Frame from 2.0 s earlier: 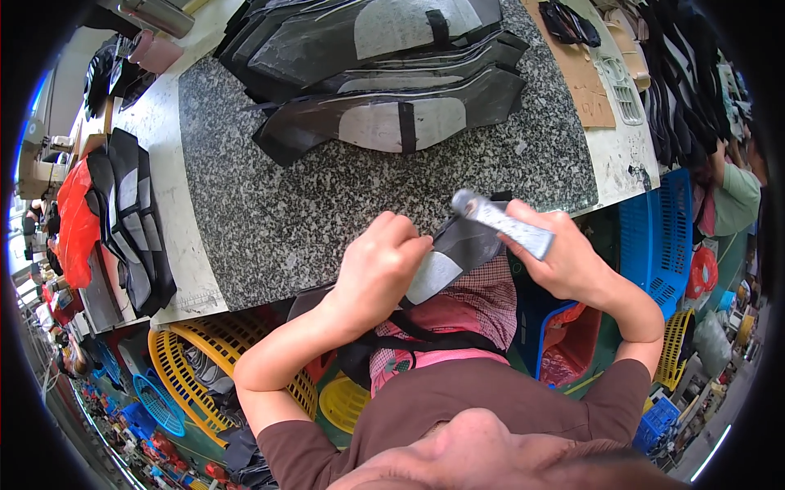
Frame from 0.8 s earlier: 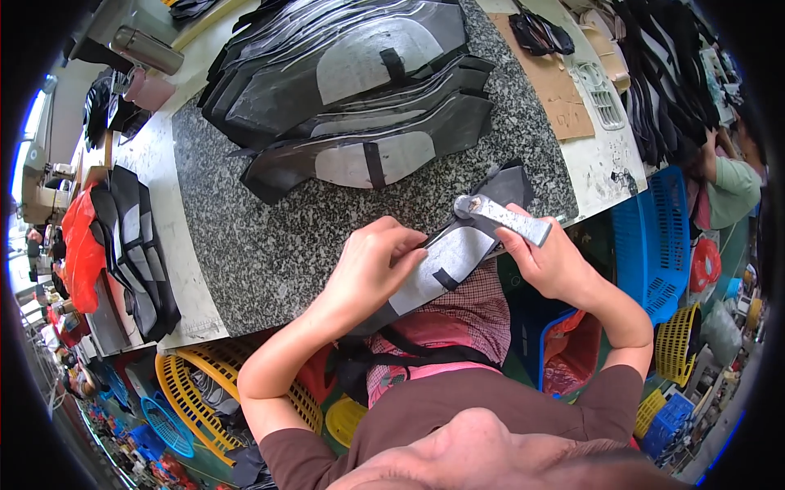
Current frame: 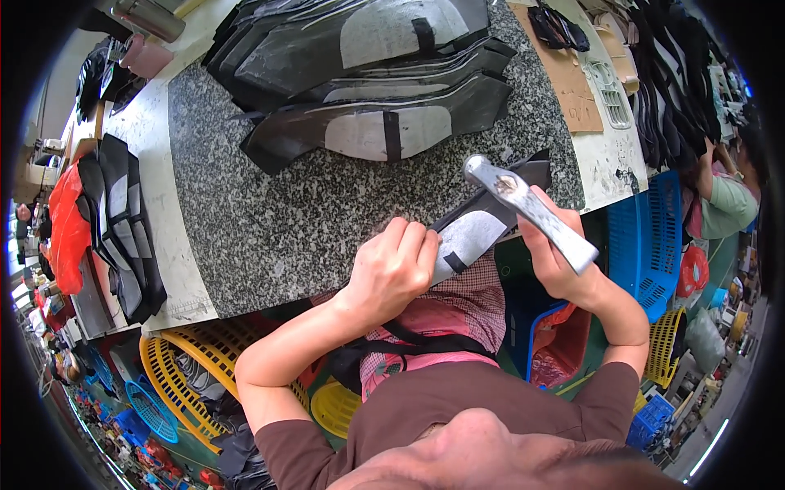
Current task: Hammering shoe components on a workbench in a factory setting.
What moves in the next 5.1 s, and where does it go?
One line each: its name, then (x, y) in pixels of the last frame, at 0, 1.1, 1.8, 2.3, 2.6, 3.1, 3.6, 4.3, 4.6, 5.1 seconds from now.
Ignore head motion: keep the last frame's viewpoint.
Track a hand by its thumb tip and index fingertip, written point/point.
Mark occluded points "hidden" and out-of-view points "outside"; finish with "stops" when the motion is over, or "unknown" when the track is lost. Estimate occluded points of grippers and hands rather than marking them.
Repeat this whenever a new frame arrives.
metal hammer with wooden handle: (527, 208) (547, 197) (516, 230) (469, 264) (454, 278) (455, 263) (463, 262) (439, 253) (434, 249) (627, 130)
black and grey shoe upper piece: (451, 249) (476, 238) (488, 229) (489, 230) (488, 230) (479, 227) (475, 227) (477, 223) (477, 219) (99, 247)
left hand: (425, 251)/(427, 237) (428, 256)/(434, 241) (418, 259)/(427, 241) (400, 266)/(407, 249) (396, 268)/(401, 253) (386, 271)/(378, 260) (389, 276)/(380, 270) (430, 296)/(431, 271) (441, 284)/(441, 262) (125, 281)/(111, 263)
right hand: (508, 238)/(513, 227) (522, 224)/(508, 206) (498, 256)/(500, 244) (486, 274)/(485, 255) (470, 284)/(472, 264) (460, 279)/(463, 268) (460, 287)/(456, 266) (444, 277)/(448, 259) (451, 268)/(436, 244) (637, 145)/(611, 158)

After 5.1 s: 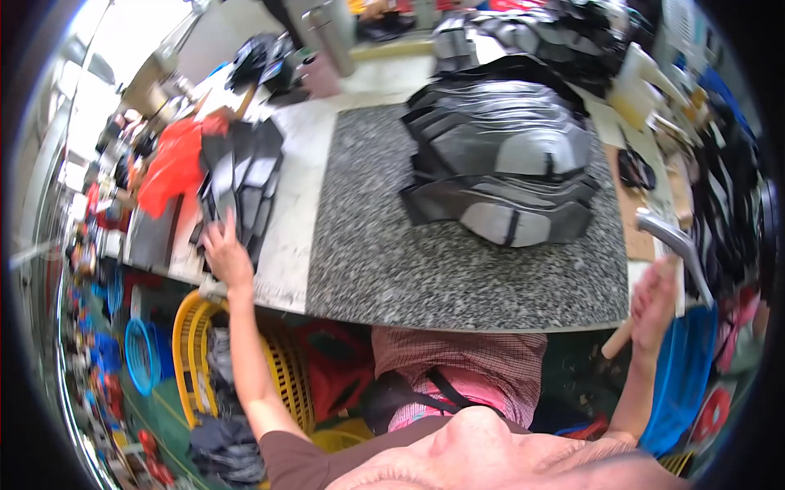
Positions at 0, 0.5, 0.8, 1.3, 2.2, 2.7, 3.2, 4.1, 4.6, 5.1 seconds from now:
metal hammer with wooden handle: (665, 255) (593, 160) (550, 115) (522, 110) (581, 296) (562, 336) (563, 313) (563, 321) (555, 312) (533, 331)
black and grey shoe upper piece: (518, 153) (518, 153) (518, 153) (518, 156) (481, 318) (468, 328) (463, 330) (470, 336) (472, 342) (470, 347)
left hand: (229, 235)/(227, 213) (489, 156)/(481, 122) (492, 157)/(475, 138) (488, 156)/(472, 136) (432, 315)/(449, 293) (523, 297)/(522, 279) (509, 300)/(518, 291) (497, 313)/(513, 300) (494, 318)/(504, 310) (483, 320)/(491, 311)
right hand: (669, 266)/(650, 277) (588, 175)/(572, 183) (547, 129)/(555, 145) (524, 127)/(541, 137) (574, 314)/(582, 307) (556, 347)/(562, 344) (564, 329)/(568, 323) (559, 330)/(562, 318) (550, 329)/(556, 319) (539, 341)/(544, 327)

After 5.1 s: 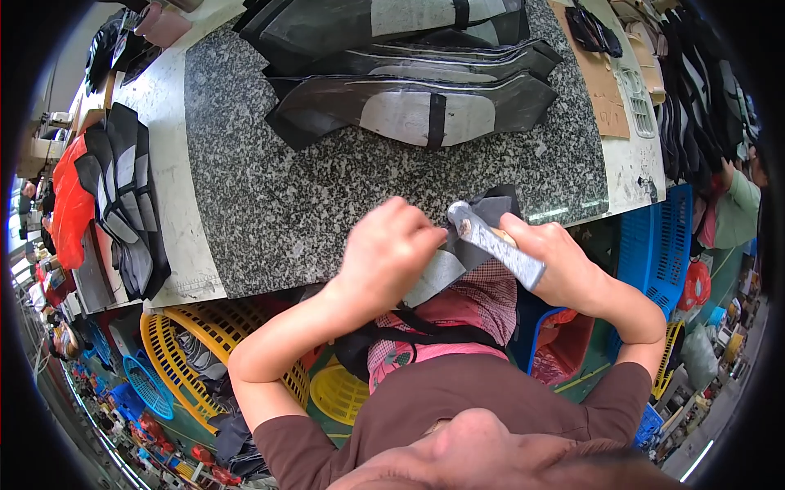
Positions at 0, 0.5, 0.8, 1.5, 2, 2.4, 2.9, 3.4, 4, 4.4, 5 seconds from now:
metal hammer with wooden handle: (494, 244) (496, 237) (540, 199) (528, 217) (521, 211) (525, 211) (568, 194) (529, 195) (493, 240) (485, 246) (534, 219)
black and grey shoe upper piece: (420, 282) (424, 279) (471, 244) (479, 240) (472, 243) (457, 250) (491, 228) (487, 233) (487, 239) (482, 238) (536, 200)
left hand: (426, 243)/(433, 230) (422, 251)/(431, 239) (473, 207)/(471, 195) (451, 232)/(460, 211) (435, 255)/(449, 223) (427, 251)/(431, 240) (448, 230)/(463, 212) (440, 240)/(446, 223) (427, 251)/(435, 236) (417, 260)/(415, 252) (469, 224)/(467, 213)
right hand: (505, 256)/(508, 237) (512, 249)/(508, 229) (537, 213)/(538, 206) (528, 235)/(533, 223) (521, 231)/(516, 219) (523, 229)/(528, 221) (544, 214)/(537, 189) (523, 222)/(524, 213) (504, 253)/(506, 237) (489, 260)/(495, 249) (538, 233)/(535, 218)

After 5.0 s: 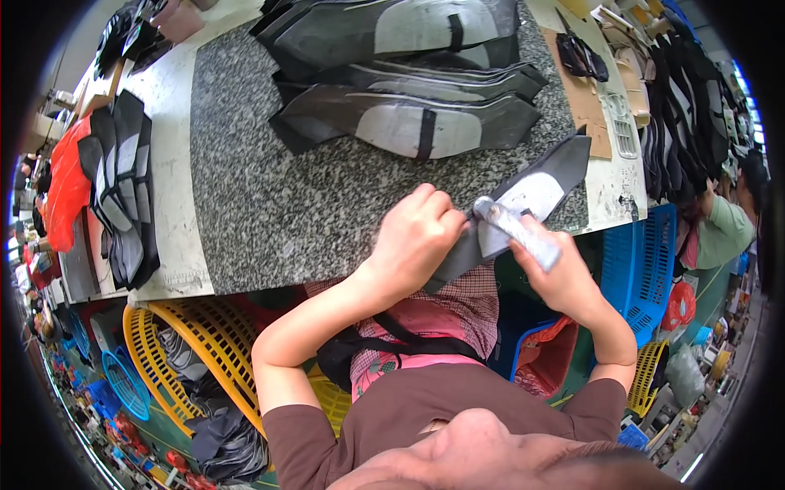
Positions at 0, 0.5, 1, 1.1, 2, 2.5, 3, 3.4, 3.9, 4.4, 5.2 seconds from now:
metal hammer with wooden handle: (516, 232) (518, 223) (484, 256) (490, 241) (484, 244) (478, 249) (682, 203) (590, 143) (484, 96) (545, 215) (546, 213)
black and grey shoe upper piece: (518, 211) (519, 210) (516, 209) (515, 208) (510, 206) (515, 205) (125, 115) (99, 193) stops
black and grey shoe upper piece with full stripe: (415, 130) (415, 130) (415, 130) (415, 130) (415, 130) (415, 130) (415, 130) (415, 130) (505, 206) (399, 264) (405, 274)
left hand: (454, 235)/(453, 223) (431, 256)/(446, 231) (422, 250)/(421, 233) (419, 249)/(412, 235) (417, 260)/(416, 241) (454, 284)/(463, 251) (166, 212)/(148, 193) (174, 167)/(163, 149) (492, 262)/(471, 235) (369, 250)/(352, 215) (446, 224)/(465, 211)
right hand: (520, 244)/(518, 231) (518, 252)/(515, 232) (490, 267)/(494, 256) (485, 264)/(490, 253) (484, 267)/(486, 248) (481, 258)/(478, 241) (683, 219)/(651, 212) (588, 152)/(568, 168) (489, 111)/(501, 108) (537, 232)/(530, 223) (531, 234)/(533, 228)

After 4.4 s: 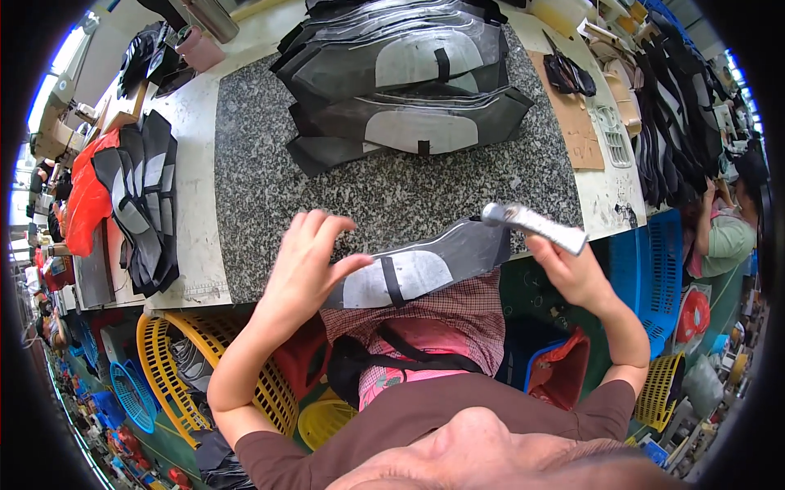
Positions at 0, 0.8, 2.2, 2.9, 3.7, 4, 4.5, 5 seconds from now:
metal hammer with wooden handle: (535, 225) (535, 223) (500, 248) (490, 265) (489, 270) (547, 207) (534, 222) (503, 238)
black and grey shoe upper piece with full stripe: (399, 276) (405, 285) (406, 292) (405, 294) (409, 295) (442, 270) (462, 254) (460, 259)
left hand: (372, 265)/(357, 233) (444, 241)/(461, 227) (433, 258)/(438, 248) (428, 265)/(434, 249) (408, 278)/(419, 265) (446, 241)/(447, 234) (435, 256)/(451, 236) (432, 262)/(448, 237)
right hand: (528, 241)/(522, 235) (522, 244)/(524, 238) (504, 268)/(506, 251) (493, 278)/(490, 263) (482, 286)/(483, 268) (524, 229)/(521, 218) (525, 238)/(530, 228) (506, 246)/(511, 242)

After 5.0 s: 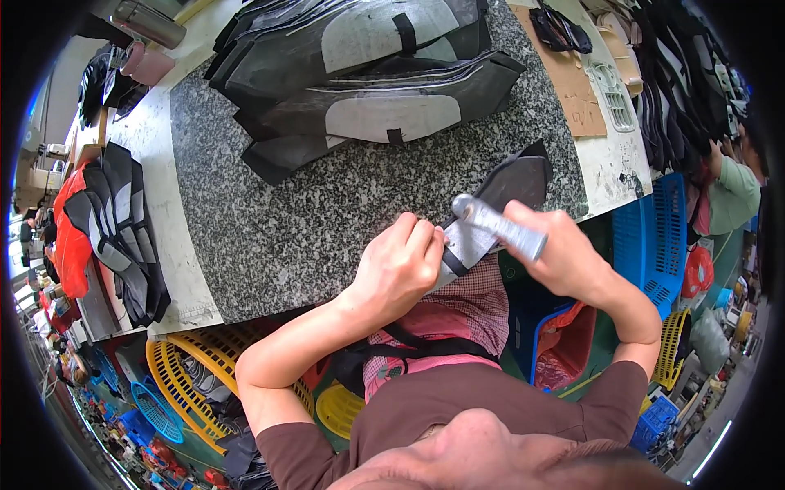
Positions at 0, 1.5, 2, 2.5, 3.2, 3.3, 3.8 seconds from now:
metal hammer with wooden handle: (499, 225) (476, 249) (519, 209) (480, 252) (462, 276) (466, 243) (468, 245)
black and grey shoe upper piece with full stripe: (453, 254) (454, 258) (491, 208) (492, 213) (485, 214) (482, 212) (478, 210)
left hand: (422, 257)/(438, 229) (397, 280)/(403, 261) (426, 255)/(429, 238) (417, 257)/(419, 243) (400, 274)/(402, 256) (400, 275)/(400, 259) (393, 278)/(385, 273)
right hand: (503, 234)/(509, 229) (483, 260)/(476, 249) (512, 236)/(514, 221) (487, 264)/(493, 248) (473, 282)/(474, 265) (471, 274)/(474, 260) (467, 276)/(466, 259)

